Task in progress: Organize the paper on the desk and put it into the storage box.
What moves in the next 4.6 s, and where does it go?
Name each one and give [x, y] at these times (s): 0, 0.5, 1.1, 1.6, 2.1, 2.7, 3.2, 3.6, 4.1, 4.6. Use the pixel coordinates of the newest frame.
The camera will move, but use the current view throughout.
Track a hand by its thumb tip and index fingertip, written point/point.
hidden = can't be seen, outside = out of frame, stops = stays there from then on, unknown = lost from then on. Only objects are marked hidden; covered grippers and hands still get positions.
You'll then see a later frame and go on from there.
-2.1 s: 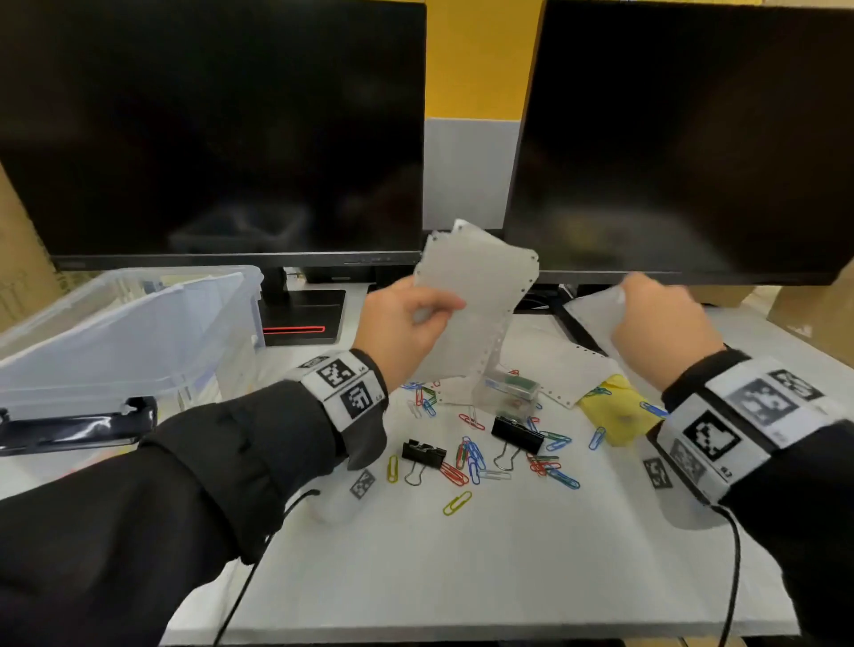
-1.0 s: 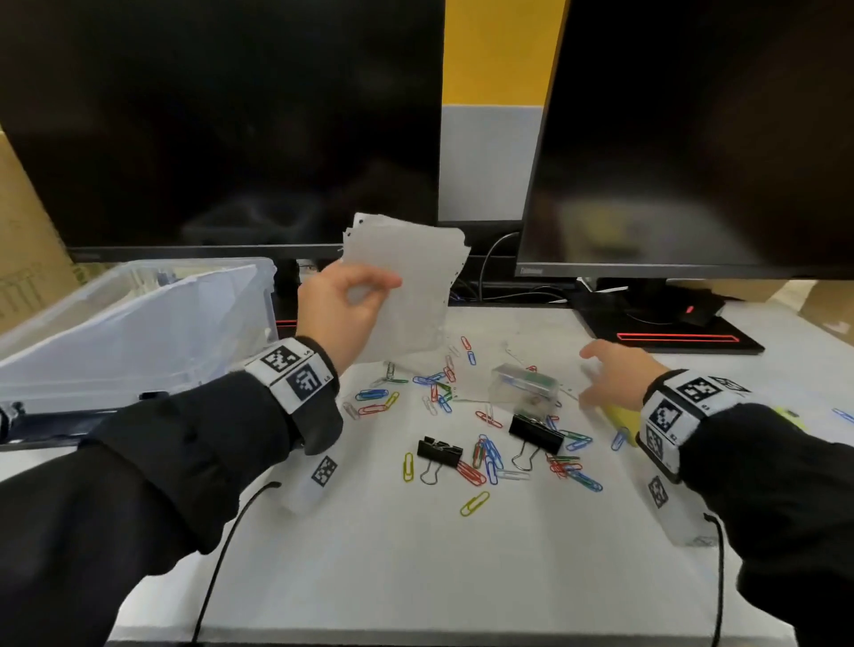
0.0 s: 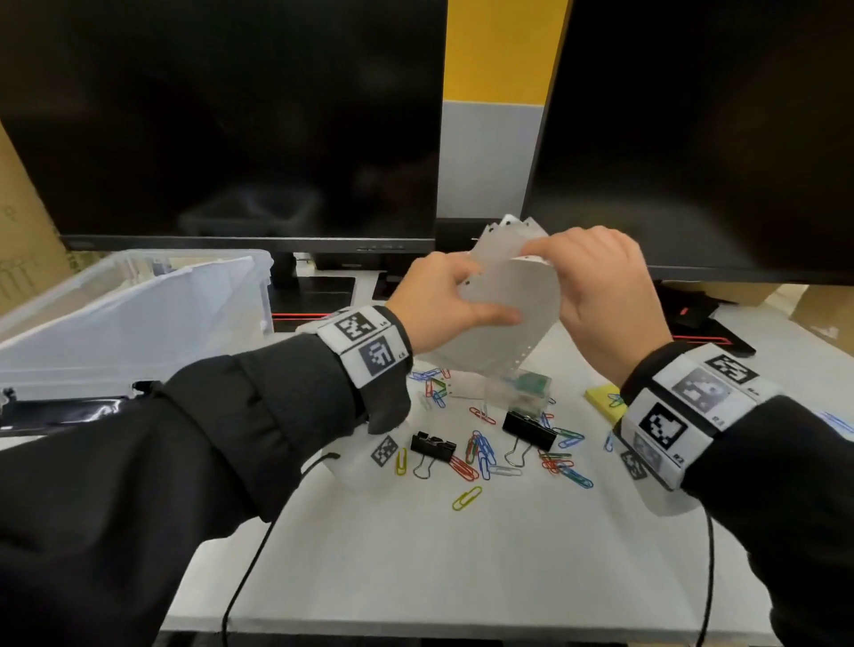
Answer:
stack of white perforated paper: [504, 296] [536, 262] [592, 252] [593, 262] [592, 263] [588, 264] [599, 233] [535, 244] [501, 277] [552, 269]
white perforated paper sheet: [480, 354] [480, 354] [480, 354] [480, 354] [491, 358] [487, 333] [459, 275] [452, 264] [496, 267] [549, 269]
left hand: [523, 308]/[502, 298] [503, 238]/[504, 234] [415, 352]/[383, 335] [434, 363]/[416, 327] [462, 356]/[430, 340] [468, 329]/[455, 315] [446, 233]/[435, 225] [460, 242]/[461, 225] [512, 256]/[496, 177] [439, 454]/[463, 423]
right hand: [547, 273]/[524, 257] [564, 290]/[568, 264] [602, 299]/[598, 260] [601, 309]/[599, 276] [601, 308]/[597, 276] [595, 310]/[592, 277] [608, 276]/[619, 215] [549, 275]/[612, 192] [523, 283]/[531, 242] [575, 286]/[597, 254]

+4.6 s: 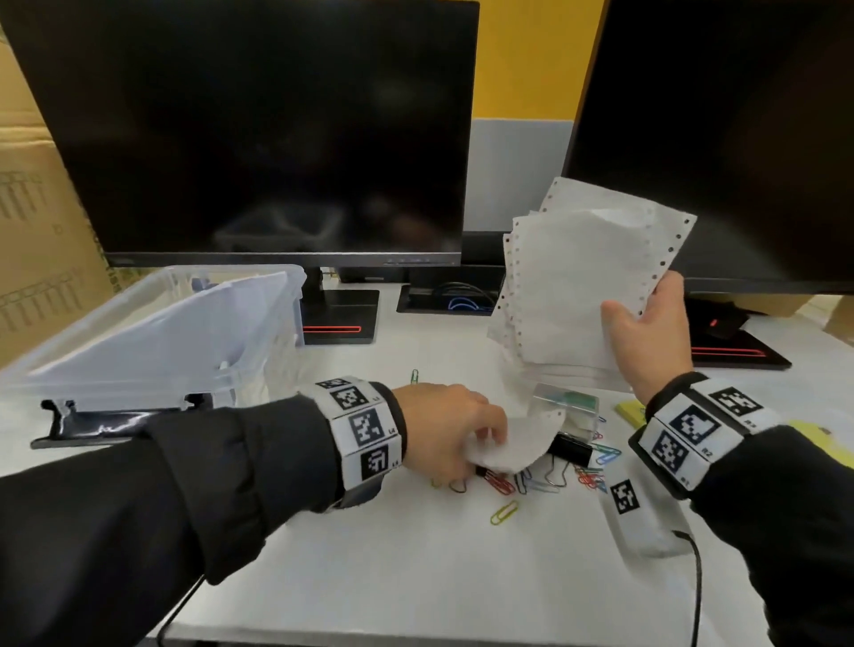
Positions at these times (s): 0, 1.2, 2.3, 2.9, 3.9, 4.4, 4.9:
stack of white perforated paper: [584, 283] [441, 364] [482, 354] [425, 373] [445, 372] [425, 325] hidden
left hand: [475, 468]/[498, 437] [428, 265]/[413, 280] [414, 496]/[400, 469] [405, 335]/[375, 305] [435, 340]/[412, 297] [432, 339]/[439, 296] unknown
right hand: [609, 300]/[630, 267] [453, 339]/[466, 294] [513, 313]/[513, 288] [489, 287]/[450, 296] [458, 311]/[482, 297] [451, 357]/[438, 322] unknown

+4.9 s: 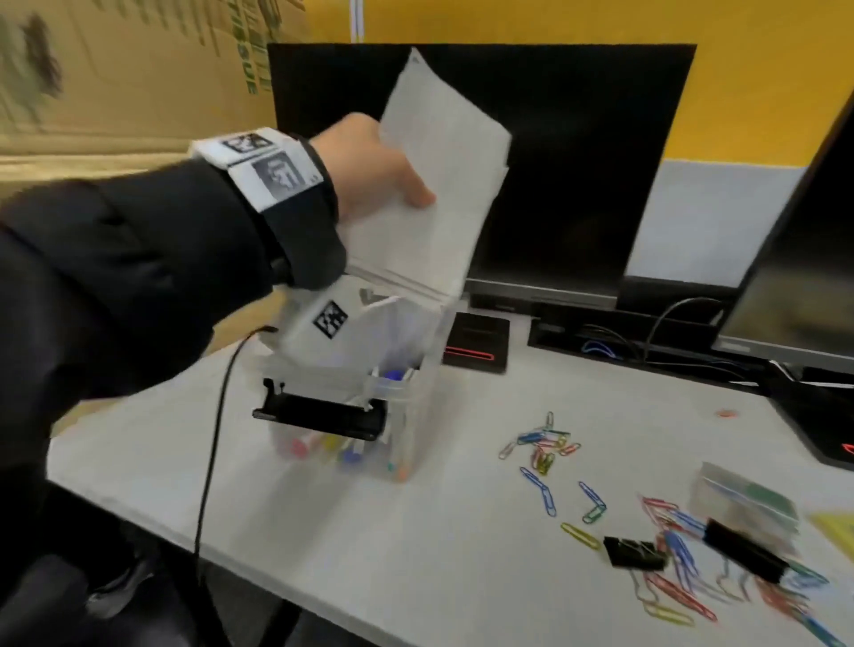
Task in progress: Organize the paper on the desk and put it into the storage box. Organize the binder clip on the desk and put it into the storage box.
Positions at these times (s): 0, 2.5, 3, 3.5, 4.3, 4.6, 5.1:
black binder clip: [635, 555] [635, 555] [635, 555] [635, 555] [726, 480] [719, 476] [709, 471]
black binder clip: [745, 552] [745, 552] [745, 552] [745, 552] [716, 500] [708, 479] [713, 463]

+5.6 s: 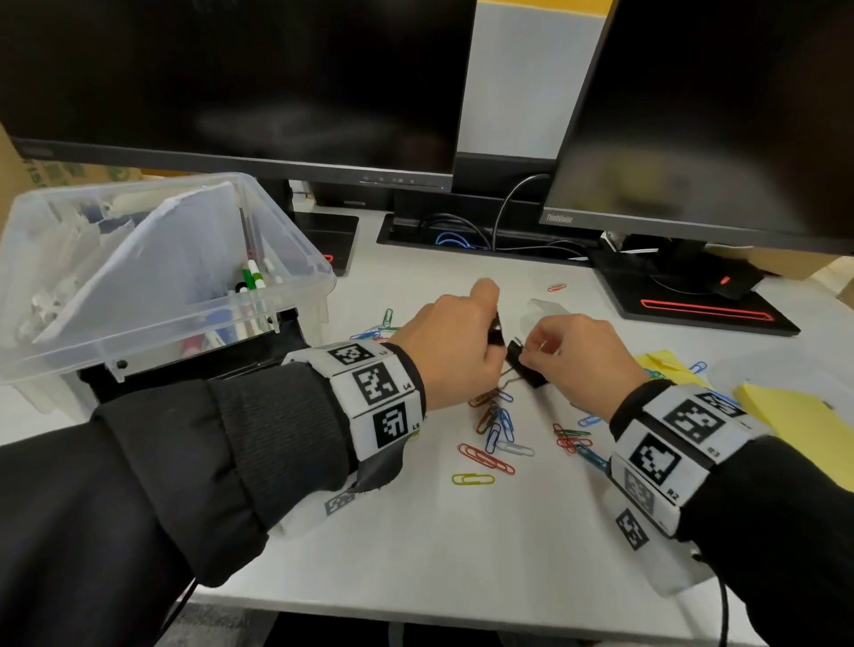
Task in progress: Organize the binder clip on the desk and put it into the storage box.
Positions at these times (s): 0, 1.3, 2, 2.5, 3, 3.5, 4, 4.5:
black binder clip: [495, 334] hidden [513, 363] [504, 351] [491, 302] [484, 313] [519, 307] [523, 295]
black binder clip: [527, 365] [515, 386] [545, 394] [536, 388] [529, 331] [547, 313] [526, 336] [516, 338]
left hand: [498, 333]/[490, 314] [512, 365]/[529, 361] [522, 362]/[552, 305] [505, 357]/[510, 329] [481, 313]/[487, 277] [505, 313]/[483, 279] [521, 314]/[512, 331] [526, 297]/[513, 319]
right hand: [521, 343]/[524, 346] [538, 309]/[515, 316] [527, 336]/[500, 336] [499, 332]/[480, 360] [473, 361]/[468, 340] [525, 317]/[527, 307] [528, 280]/[491, 311] [508, 322]/[488, 311]

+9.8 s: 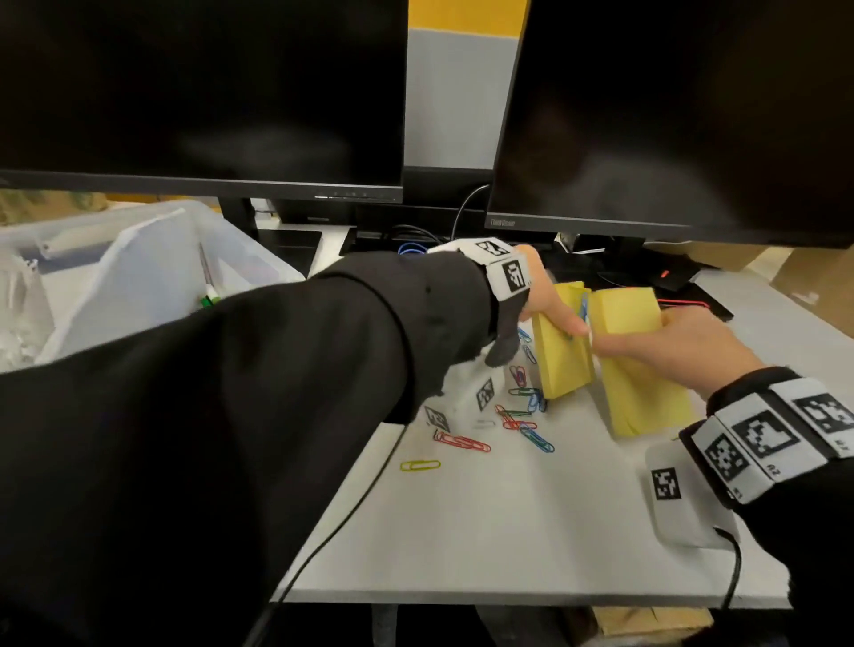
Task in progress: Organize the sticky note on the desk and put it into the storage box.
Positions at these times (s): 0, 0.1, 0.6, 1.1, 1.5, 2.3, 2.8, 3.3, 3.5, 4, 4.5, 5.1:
creased yellow sticky note pad: [562, 340] [551, 321] [511, 177] [495, 303] [468, 293] hidden hidden hidden hidden hidden [129, 277] [129, 277]
yellow sticky note pad: [638, 363] [624, 340] [554, 331] [482, 342] [463, 319] hidden hidden hidden hidden hidden [129, 277] [129, 277]
left hand: [593, 327]/[537, 310] [585, 307]/[527, 291] [536, 132]/[509, 133] [525, 258]/[517, 247] [499, 257]/[496, 221] unknown
right hand: [586, 343]/[632, 346] [577, 320]/[615, 323] [527, 295]/[553, 282] [568, 208]/[488, 238] [479, 293]/[458, 225] unknown

